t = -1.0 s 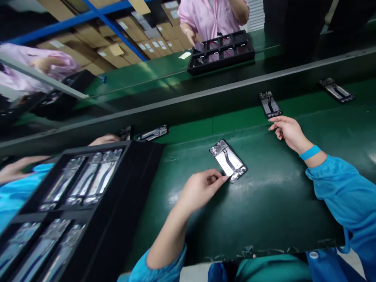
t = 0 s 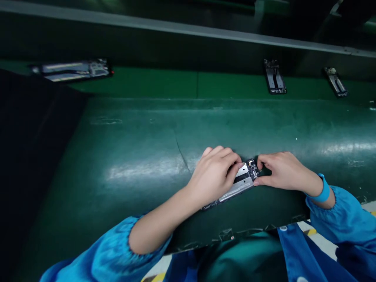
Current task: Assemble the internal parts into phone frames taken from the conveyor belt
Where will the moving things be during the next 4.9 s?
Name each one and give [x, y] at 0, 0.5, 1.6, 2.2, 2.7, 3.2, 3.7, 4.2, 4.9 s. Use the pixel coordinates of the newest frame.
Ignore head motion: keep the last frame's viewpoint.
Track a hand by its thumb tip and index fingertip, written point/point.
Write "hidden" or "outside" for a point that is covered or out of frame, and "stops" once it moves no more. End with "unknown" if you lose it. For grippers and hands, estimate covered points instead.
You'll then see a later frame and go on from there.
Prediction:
open phone frame with black flex cable: [234, 183] [239, 180] [238, 179] [240, 180] [238, 181] [236, 178] [235, 180] stops
thin dark pick tool: hidden hidden hidden hidden hidden hidden [268, 163] [263, 163] [261, 157]
left hand: [242, 163]/[239, 167] [244, 165]/[242, 169] [246, 165]/[244, 169] [244, 165]/[243, 170] [244, 160]/[243, 164] [249, 182]/[252, 165] [245, 191]/[250, 170] stops
right hand: [255, 183]/[262, 171] [255, 169]/[261, 180] [252, 165]/[263, 179] [254, 163]/[261, 174] [254, 164]/[261, 172] [261, 158]/[255, 165] [261, 165]/[264, 175] [255, 163]/[258, 171] [255, 153]/[261, 167]

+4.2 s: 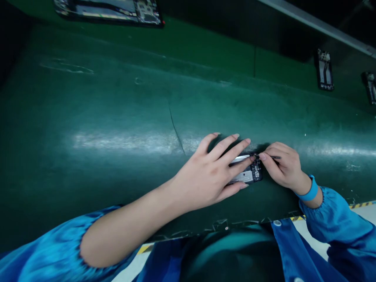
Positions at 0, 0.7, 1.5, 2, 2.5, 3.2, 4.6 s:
open phone frame with black flex cable: [241, 172] [240, 172] [231, 179] [229, 184] [233, 186] [242, 189] [244, 224]
thin dark pick tool: [270, 157] [267, 149] [260, 151] [260, 149] [259, 148] hidden hidden
left hand: [245, 183]/[253, 160] [245, 182]/[252, 160] [229, 167]/[233, 159] [207, 158]/[212, 163] [215, 156]/[220, 161] [242, 149]/[245, 155] [240, 148]/[240, 143]
right hand: [262, 155]/[262, 163] [262, 144]/[264, 160] [255, 157]/[262, 170] [254, 159]/[260, 172] [253, 159]/[260, 170] [254, 157]/[259, 168] [249, 146]/[244, 146]

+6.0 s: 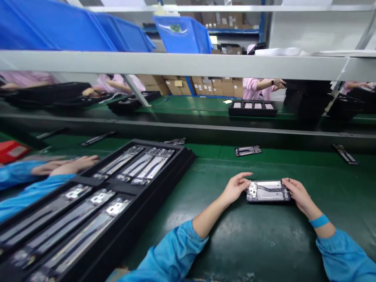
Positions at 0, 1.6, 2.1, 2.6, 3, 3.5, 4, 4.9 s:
open phone frame with black flex cable: [269, 191] [291, 152] [282, 152] stops
open phone frame with black flex cable: [248, 150] [256, 152] [241, 187] [244, 190] [243, 194] [241, 192] stops
left hand: [252, 182]/[252, 175] [251, 156]/[248, 144] [253, 201]/[251, 181] [254, 198]/[250, 181] [256, 203]/[254, 189] [253, 200]/[252, 204] stops
right hand: [282, 179]/[281, 185] [294, 158]/[296, 155] [278, 166]/[275, 166] [264, 194]/[270, 198] [258, 214]/[266, 208] [260, 210]/[267, 210] [261, 206]/[266, 215] [261, 205]/[265, 212]

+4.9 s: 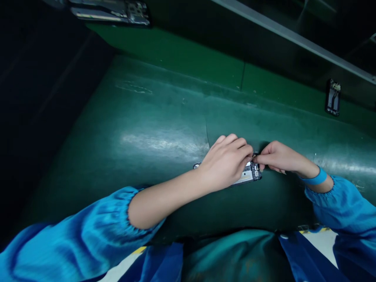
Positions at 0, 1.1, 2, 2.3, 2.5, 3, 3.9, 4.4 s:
thin dark pick tool: hidden hidden [266, 155] [266, 151] [271, 142] [260, 149] stops
left hand: [247, 156]/[247, 160] [248, 188]/[255, 159] [246, 186]/[256, 159] [246, 185]/[253, 160] [246, 184]/[251, 161] [247, 183]/[249, 165] [216, 157]/[215, 159] [216, 157]/[216, 158]
right hand: [255, 161]/[260, 171] [269, 178]/[257, 173] [262, 153]/[263, 164] [262, 148]/[262, 160] [260, 143]/[263, 157] [255, 156]/[259, 168] [254, 157]/[259, 170] [252, 158]/[258, 169]

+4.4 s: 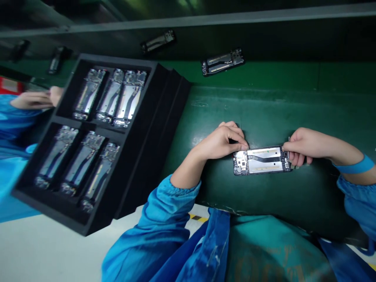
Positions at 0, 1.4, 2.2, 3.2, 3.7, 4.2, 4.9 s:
open phone frame with black flex cable: [262, 161] [282, 161] [286, 158] [345, 59] [350, 57] stops
open phone frame with black flex cable: [223, 62] [223, 62] [223, 62] [261, 118] [276, 160] [274, 165] [268, 162]
left hand: [248, 148]/[249, 149] [271, 143]/[270, 143] [274, 137]/[275, 133] [261, 138]/[247, 110] [280, 154]/[275, 136] [282, 154]/[277, 156] [285, 158]/[279, 163]
right hand: [283, 151]/[289, 162] [292, 125]/[283, 133] [284, 129]/[290, 139] [332, 89]/[329, 82] [294, 153]/[302, 152] [292, 168]/[299, 160] [288, 161]/[296, 175]

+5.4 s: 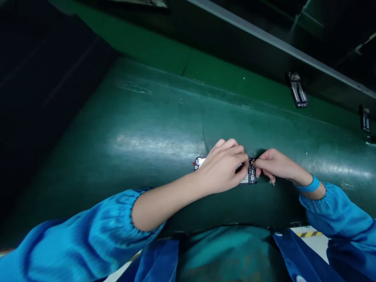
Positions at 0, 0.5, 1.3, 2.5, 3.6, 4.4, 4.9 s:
thin dark pick tool: hidden hidden [272, 162] [260, 151] stops
left hand: [248, 163]/[243, 168] [249, 158]/[248, 161] [244, 187]/[253, 163] [245, 184]/[250, 163] [218, 157]/[219, 161] [219, 155]/[219, 161] [240, 152]/[243, 160]
right hand: [254, 164]/[257, 176] [254, 166]/[260, 177] [264, 161]/[265, 172] [253, 159]/[260, 169] [253, 162]/[258, 172] stops

